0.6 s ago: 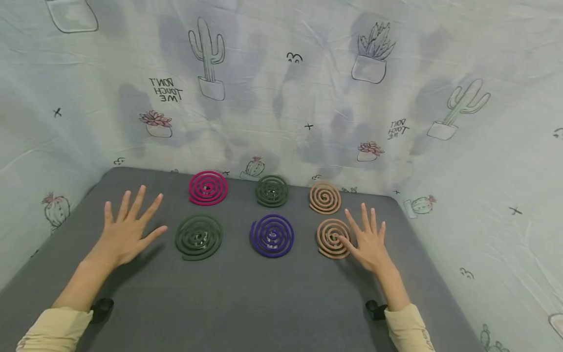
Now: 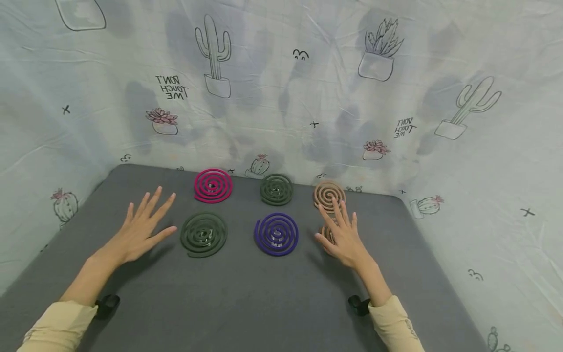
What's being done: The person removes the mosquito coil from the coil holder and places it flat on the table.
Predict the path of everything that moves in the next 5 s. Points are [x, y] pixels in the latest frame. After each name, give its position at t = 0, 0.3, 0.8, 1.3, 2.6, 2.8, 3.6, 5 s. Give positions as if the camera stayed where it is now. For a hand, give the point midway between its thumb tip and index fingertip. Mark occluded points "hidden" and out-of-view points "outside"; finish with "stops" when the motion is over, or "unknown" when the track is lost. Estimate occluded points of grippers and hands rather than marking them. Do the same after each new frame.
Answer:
left hand: [169, 213] [172, 216] [176, 219] [175, 224] [176, 235] stops
right hand: [315, 222] [292, 220] [257, 220] [234, 223] [217, 233] stops

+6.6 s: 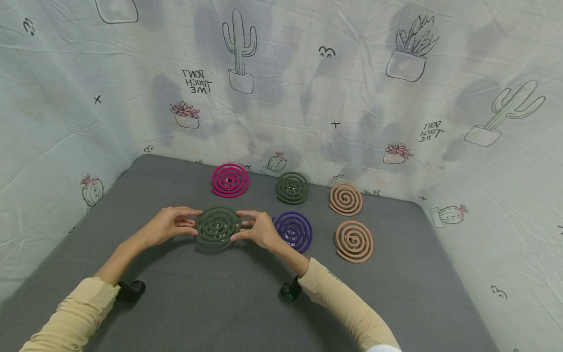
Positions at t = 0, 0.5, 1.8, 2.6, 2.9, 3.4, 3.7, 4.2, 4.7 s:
green mosquito coil: [217, 226] [217, 227] [218, 236] [216, 239] [216, 241] [215, 244] [215, 245] [214, 248] [214, 251]
left hand: [194, 224] [192, 226] [193, 235] [191, 240] [191, 241] [191, 243] [191, 244] [190, 245] [190, 249]
right hand: [229, 227] [228, 228] [231, 236] [229, 241] [229, 243] [228, 246] [228, 248] [227, 250] [226, 253]

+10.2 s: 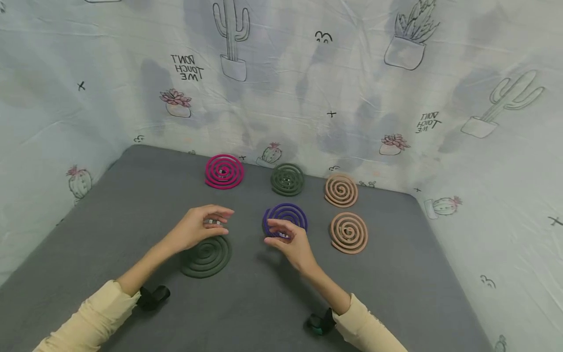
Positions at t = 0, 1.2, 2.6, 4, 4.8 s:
left hand: [226, 225] [263, 220] [264, 225] [269, 224] [274, 226]
right hand: [264, 233] [308, 227] [301, 229] stops

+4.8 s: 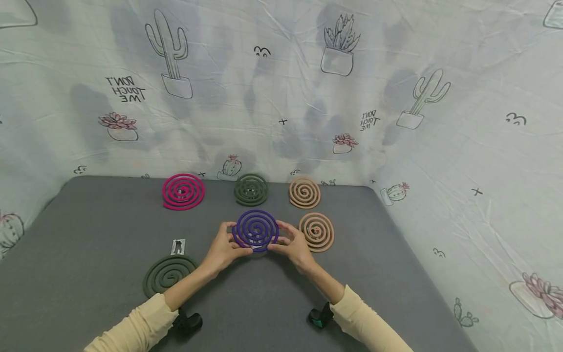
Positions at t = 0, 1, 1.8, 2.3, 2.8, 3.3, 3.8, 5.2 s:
purple mosquito coil: [255, 231] [260, 238] [261, 237] [258, 235] [260, 237] [261, 240] [260, 242] [261, 252]
left hand: [240, 239] [238, 247] [239, 242] [239, 241] [237, 242] [237, 241] [236, 243] [239, 254]
right hand: [269, 235] [272, 237] [274, 239] [272, 237] [274, 239] [274, 240] [274, 242] [276, 252]

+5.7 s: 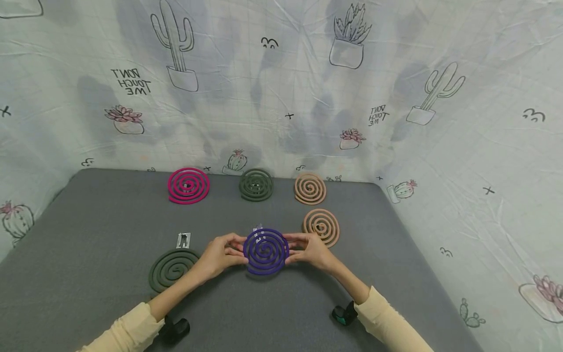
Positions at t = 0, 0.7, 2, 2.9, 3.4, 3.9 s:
purple mosquito coil: [266, 251] [267, 256] [268, 263] stops
left hand: [244, 253] [244, 258] [246, 267] stops
right hand: [281, 252] [282, 256] [282, 264] stops

